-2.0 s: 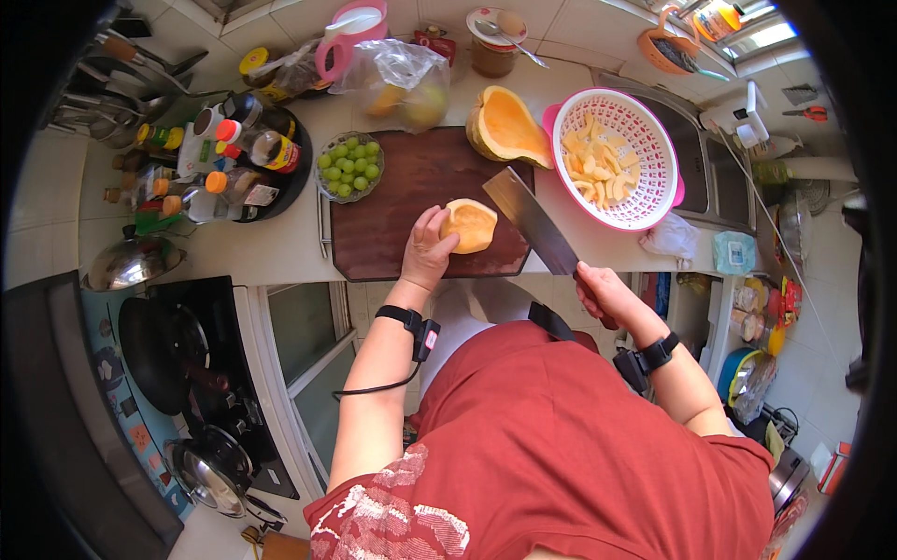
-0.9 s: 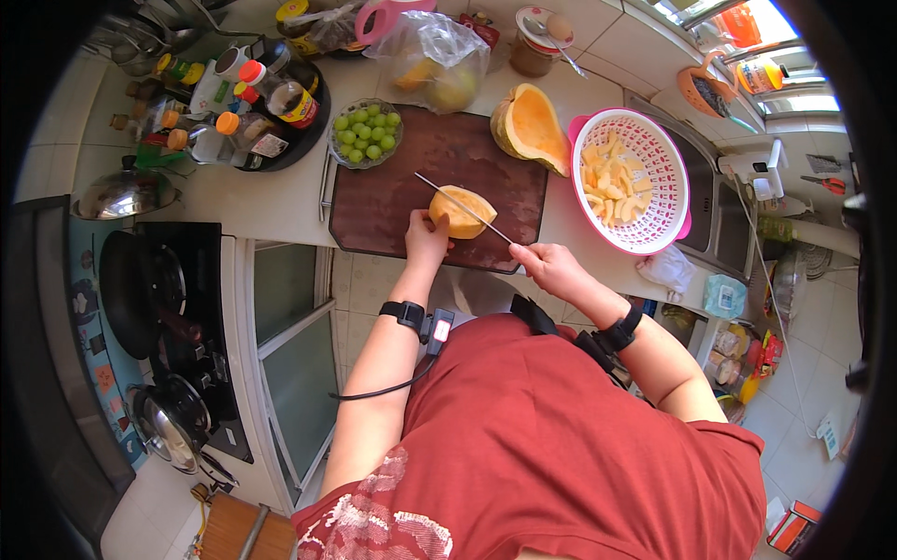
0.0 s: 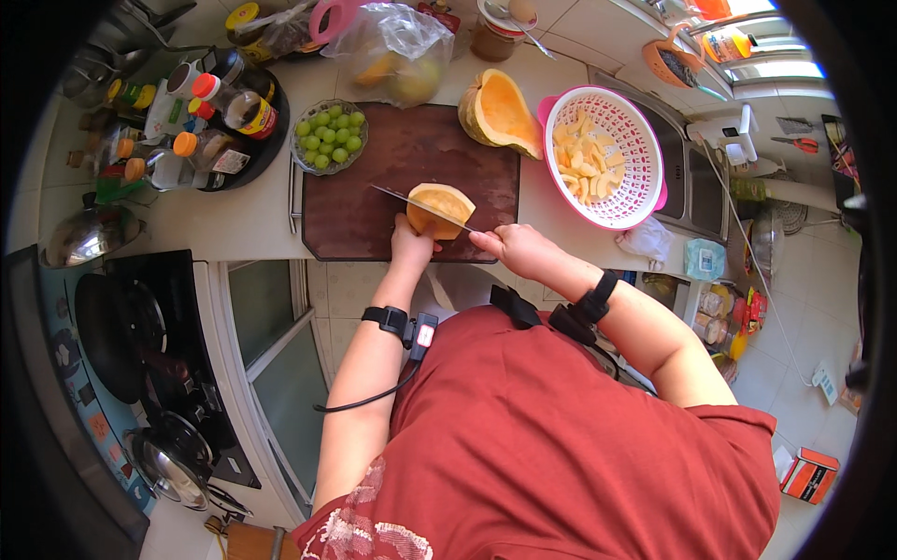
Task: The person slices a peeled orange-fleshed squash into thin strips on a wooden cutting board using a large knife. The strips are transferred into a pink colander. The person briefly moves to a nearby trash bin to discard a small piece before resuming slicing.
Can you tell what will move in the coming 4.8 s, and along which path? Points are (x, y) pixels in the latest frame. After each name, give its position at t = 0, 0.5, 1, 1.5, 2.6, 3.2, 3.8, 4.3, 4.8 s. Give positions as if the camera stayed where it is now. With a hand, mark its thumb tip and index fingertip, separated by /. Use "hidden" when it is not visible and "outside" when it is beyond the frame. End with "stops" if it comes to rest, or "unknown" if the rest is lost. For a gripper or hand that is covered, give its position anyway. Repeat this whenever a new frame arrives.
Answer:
cleaver with wooden handle: (422, 207) (425, 202) (439, 179) (458, 215) (459, 215) (464, 227) (447, 211) (468, 228) (451, 220)
peeled squash chunk: (439, 211) (438, 213) (421, 202) (406, 219) (413, 217) (430, 218) (433, 220) (428, 229) (429, 227)
bunch of squash slices: hidden hidden hidden hidden hidden hidden hidden (474, 217) (450, 213)
left hand: (432, 220)/(419, 222) (428, 220)/(419, 216) (416, 203)/(411, 186) (420, 223)/(390, 206) (413, 223)/(406, 212) (432, 228)/(436, 205) (436, 233)/(443, 213) stops
right hand: (475, 238)/(494, 252) (473, 226)/(486, 245) (490, 214)/(501, 233) (508, 244)/(516, 256) (509, 254)/(520, 277) (514, 266)/(527, 282) (500, 238)/(514, 260) (525, 257)/(542, 274) (508, 247)/(524, 269)

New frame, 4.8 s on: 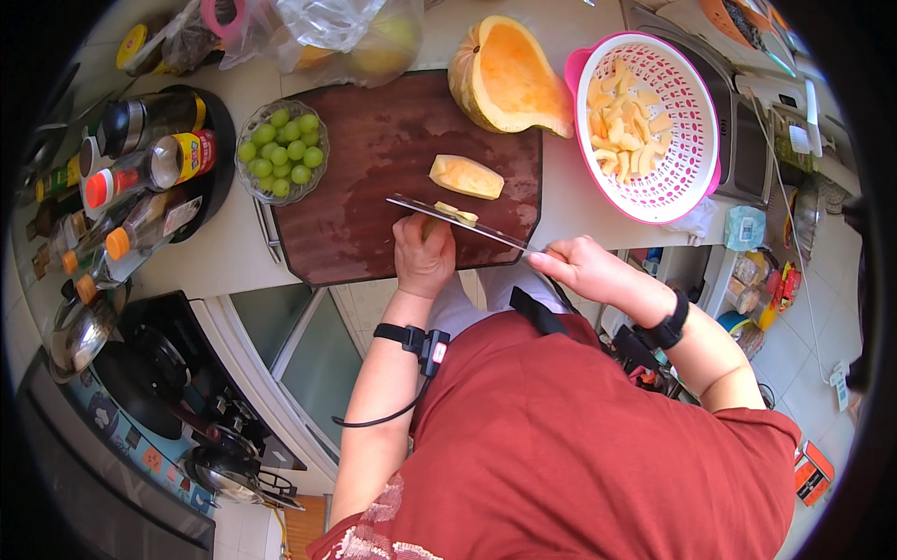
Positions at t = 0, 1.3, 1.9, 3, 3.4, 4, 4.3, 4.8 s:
cleaver with wooden handle: (458, 221) (469, 242) (454, 235) (473, 253) (446, 232) (471, 252) (432, 231) (473, 255)
peeled squash chunk: (433, 224) (431, 232) (432, 234) (430, 238) (429, 237) (430, 241) stops
left hand: (445, 232)/(449, 216) (444, 231)/(444, 212) (450, 233)/(442, 215) (452, 238)/(443, 224) (447, 238)/(444, 225) (449, 241)/(440, 225) (444, 241)/(440, 231) (444, 247)/(441, 236)
right hand: (530, 260)/(549, 273) (543, 284)/(565, 296) (526, 272)/(547, 283) (546, 293)/(573, 303) (506, 266)/(532, 274) (542, 290)/(568, 296) (494, 262)/(517, 264) (542, 293)/(568, 299)

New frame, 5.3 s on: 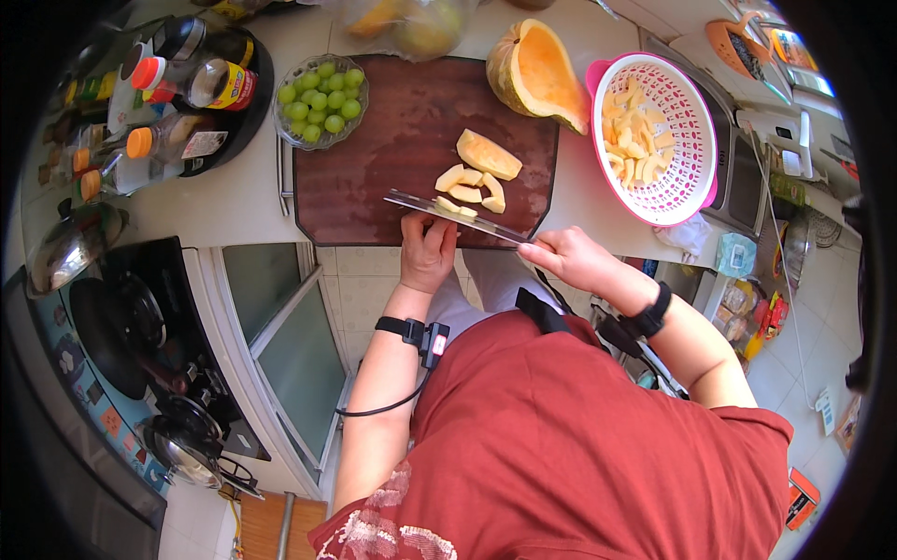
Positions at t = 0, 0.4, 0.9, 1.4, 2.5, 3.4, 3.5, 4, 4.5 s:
cleaver with wooden handle: (457, 217) (483, 237) (467, 205) (488, 240) (488, 242) (466, 227) (459, 221) (487, 245) (458, 222)
right hand: (521, 250)/(542, 262) (549, 274)/(574, 285) (529, 241)/(546, 256) (553, 283)/(572, 294) (552, 284)/(573, 295) (522, 263)/(543, 271) (516, 254)/(537, 263) (550, 287)/(577, 295) (513, 257)/(535, 264)

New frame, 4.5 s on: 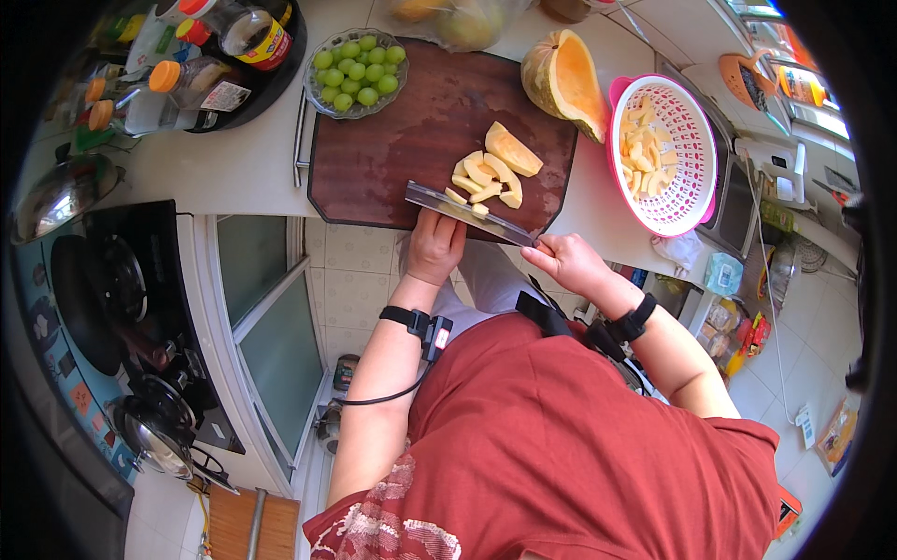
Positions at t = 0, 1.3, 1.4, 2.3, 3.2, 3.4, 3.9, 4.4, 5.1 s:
cleaver with wooden handle: (471, 214) (483, 205) (496, 197) (666, 224) (640, 237) (612, 241) (531, 233) (496, 224) (684, 194)
bunch of squash slices: (486, 178) (486, 178) (486, 178) (486, 178) (486, 178) (486, 178) (483, 179) (489, 196) (637, 154)
left hand: (459, 219)/(458, 209) (457, 212)/(447, 195) (456, 210)/(446, 192) (645, 210)/(658, 171) (667, 133)/(664, 116) (476, 141)/(470, 117) (462, 198)/(463, 137) (483, 217)/(478, 168) (612, 160)/(617, 122)
right hand: (525, 252)/(543, 263) (543, 249)/(555, 262) (558, 250)/(568, 263) (667, 271)/(677, 274) (652, 300)/(654, 303) (625, 298)/(605, 325) (550, 281)/(526, 314) (519, 268)/(501, 306) (683, 248)/(656, 271)

